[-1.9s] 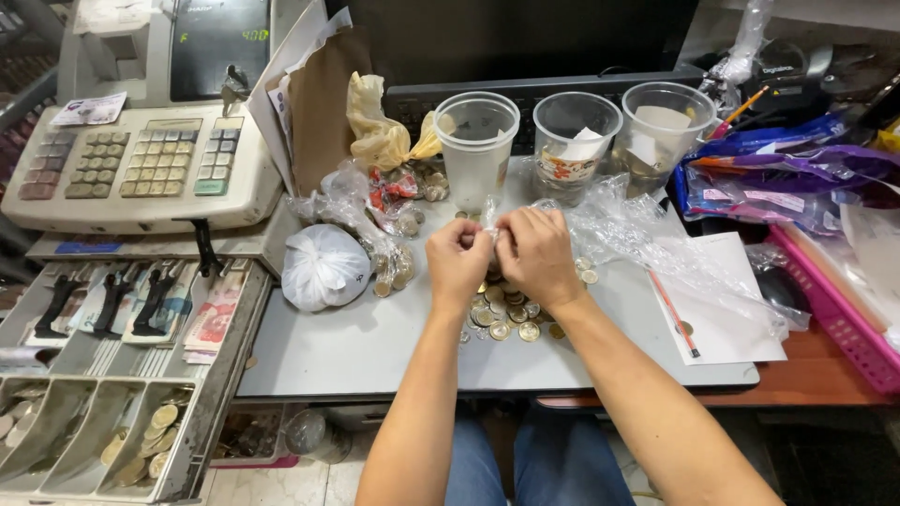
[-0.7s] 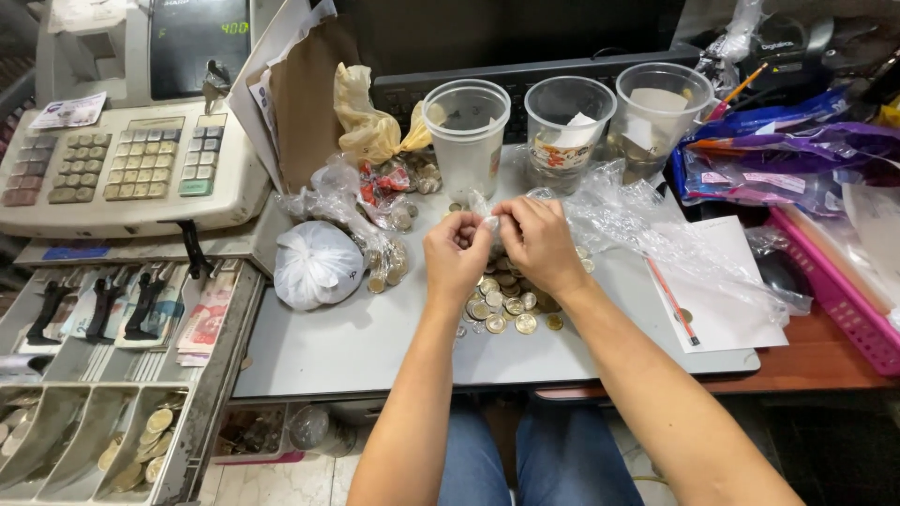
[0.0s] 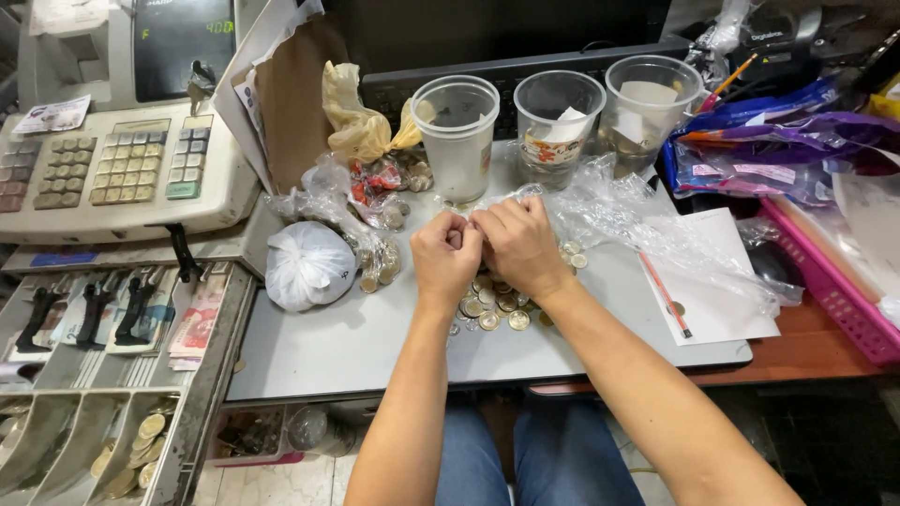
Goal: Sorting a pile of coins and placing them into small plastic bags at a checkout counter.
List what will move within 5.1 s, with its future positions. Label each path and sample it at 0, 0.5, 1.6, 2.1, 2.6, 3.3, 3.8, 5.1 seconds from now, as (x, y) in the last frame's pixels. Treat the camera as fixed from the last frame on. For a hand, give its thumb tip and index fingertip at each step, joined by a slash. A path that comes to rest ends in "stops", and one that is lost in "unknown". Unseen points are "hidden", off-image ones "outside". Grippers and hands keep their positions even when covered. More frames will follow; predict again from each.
small clear plastic coin bag: (475, 225) (470, 221) (471, 219) (477, 223) (472, 222) (484, 222) (500, 215) (585, 245)
left hand: (469, 228)/(468, 238) (467, 226)/(469, 233) (468, 225)/(471, 231) (470, 226)/(470, 234) (468, 224)/(471, 229) (460, 220)/(465, 222) (480, 218)/(472, 212) (553, 220)/(555, 206)
right hand: (477, 225)/(476, 220) (481, 217)/(478, 217) (481, 217)/(477, 213) (484, 215)/(485, 214) (481, 216)/(479, 217) (485, 216)/(492, 201) (526, 177)/(524, 182) (582, 194)/(582, 187)

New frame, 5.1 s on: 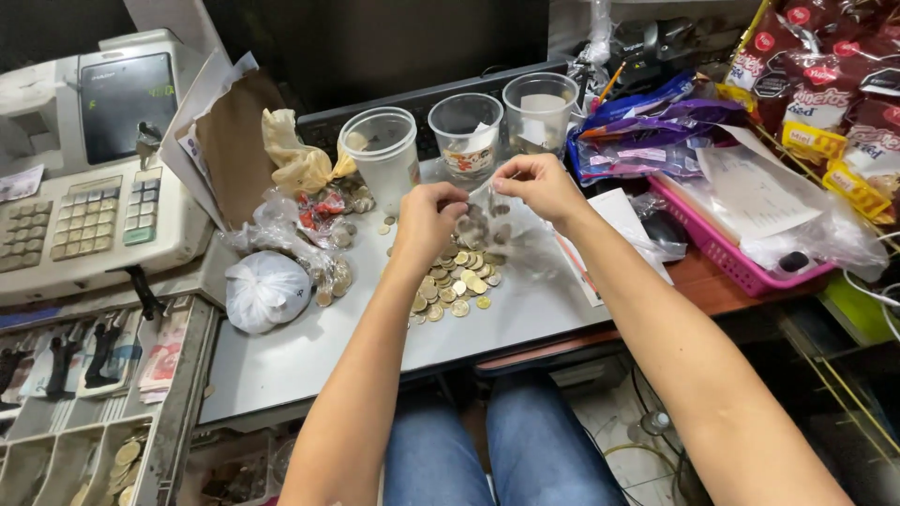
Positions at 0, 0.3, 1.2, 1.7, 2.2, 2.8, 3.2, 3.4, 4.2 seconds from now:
small clear plastic coin bag: (489, 225) (489, 228) (471, 156) (596, 209) (577, 203) stops
small clear plastic coin bag: hidden hidden hidden hidden hidden (312, 226) (374, 222) (407, 215) (416, 219)
left hand: (469, 212)/(469, 200) (453, 191)/(452, 190) (521, 298)/(524, 286) (596, 353)/(590, 298) (430, 259)/(418, 258) (317, 242)/(325, 234) (374, 203)/(373, 195) (409, 204)/(405, 194) (418, 209)/(412, 196)
right hand: (491, 188)/(490, 181) (483, 168)/(480, 170) (482, 83)/(487, 76) (611, 221)/(610, 179) (486, 251)/(469, 206) (442, 278)/(425, 261) (398, 222)/(388, 202) (411, 218)/(406, 198) (423, 210)/(411, 205)

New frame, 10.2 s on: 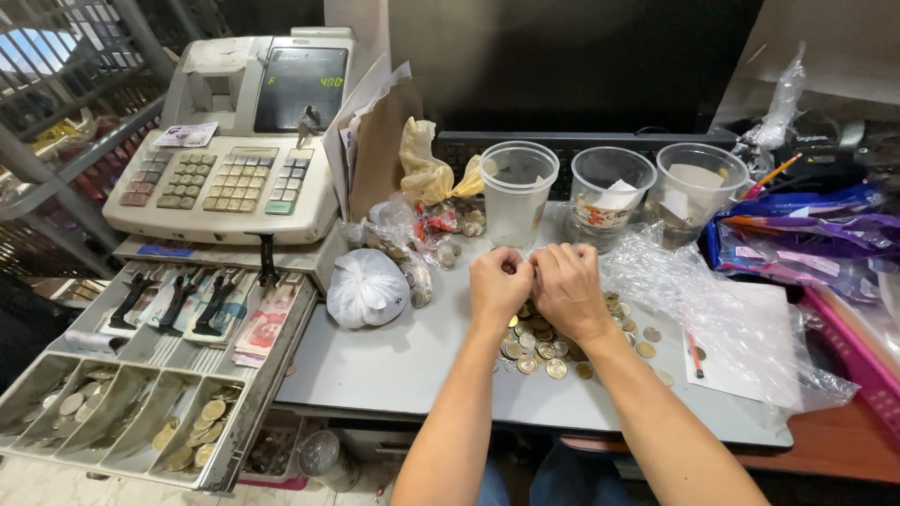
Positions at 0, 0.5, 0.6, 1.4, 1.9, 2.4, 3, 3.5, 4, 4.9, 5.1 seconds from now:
small clear plastic coin bag: (529, 261) (540, 272) (539, 270) (532, 268) (531, 269) (536, 272) (531, 266) (540, 277) (542, 275) (556, 247) (537, 247)
left hand: (523, 266)/(525, 269) (537, 268)/(541, 267) (534, 270)/(536, 270) (523, 266)/(526, 269) (523, 265)/(523, 268) (527, 266)/(526, 268) (524, 267)/(527, 269) (525, 268)/(529, 270) (523, 267)/(529, 270) (532, 253)/(535, 254) (523, 243)/(524, 247)
right hand: (534, 265)/(537, 268) (546, 265)/(547, 265) (543, 268)/(544, 268) (539, 264)/(538, 265) (536, 266)/(534, 263) (547, 259)/(546, 260) (536, 262)/(534, 260) (551, 258)/(546, 255) (549, 256)/(546, 256) (561, 254)/(563, 224) (510, 294)/(509, 253)

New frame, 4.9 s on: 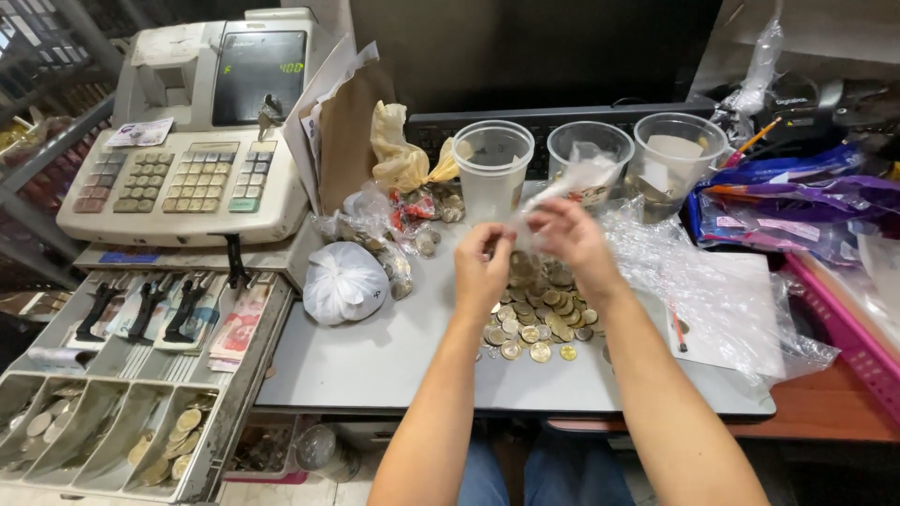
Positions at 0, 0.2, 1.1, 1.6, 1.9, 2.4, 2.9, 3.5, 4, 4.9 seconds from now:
small clear plastic coin bag: (534, 229) (515, 230) (538, 244) (510, 243) (503, 240) (514, 239) (478, 249) (471, 221) (465, 218) (445, 261)
left hand: (510, 236)/(514, 237) (500, 227)/(501, 231) (526, 252)/(506, 226) (477, 230)/(480, 229) (458, 216)/(462, 223) (474, 229)/(475, 218) (420, 287)/(415, 278) (443, 294)/(435, 289) (452, 304)/(430, 285) (445, 236)/(439, 240)
right hand: (539, 236)/(540, 205) (489, 280)/(485, 238) (563, 210)/(556, 219) (560, 213)/(526, 227) (542, 228)/(537, 229) (578, 201)/(561, 205) (528, 178)/(519, 192) (455, 151)/(464, 160) (437, 142)/(446, 148) (440, 291)/(463, 279)

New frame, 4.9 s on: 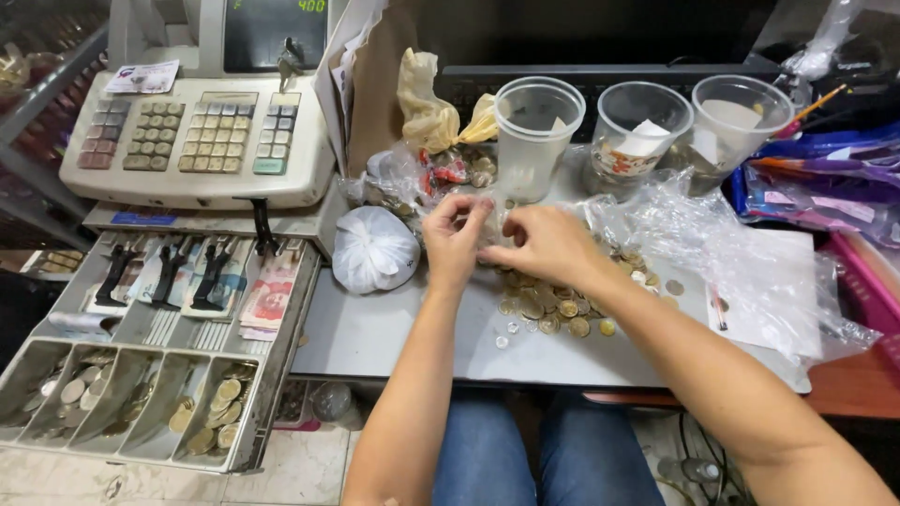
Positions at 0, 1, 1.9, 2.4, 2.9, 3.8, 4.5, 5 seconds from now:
small clear plastic coin bag: (491, 225) (487, 200) (487, 193) (514, 175) (669, 158) (717, 216) (741, 231) (741, 231)
small clear plastic coin bag: hidden hidden hidden hidden hidden (499, 225) (560, 204) (558, 200)
left hand: (492, 198)/(486, 202) (452, 190)/(453, 193) (462, 197)/(470, 198) (486, 207)/(491, 197) (488, 210)/(494, 210) (521, 206)/(521, 210) (563, 194)/(561, 186) (562, 200)/(555, 176)
right hand: (486, 257)/(508, 244) (507, 174)/(509, 175) (492, 198)/(493, 153) (517, 142)/(530, 148) (734, 128)/(754, 95) (698, 213)/(718, 180) (567, 199)/(565, 184) (566, 195)/(561, 188)

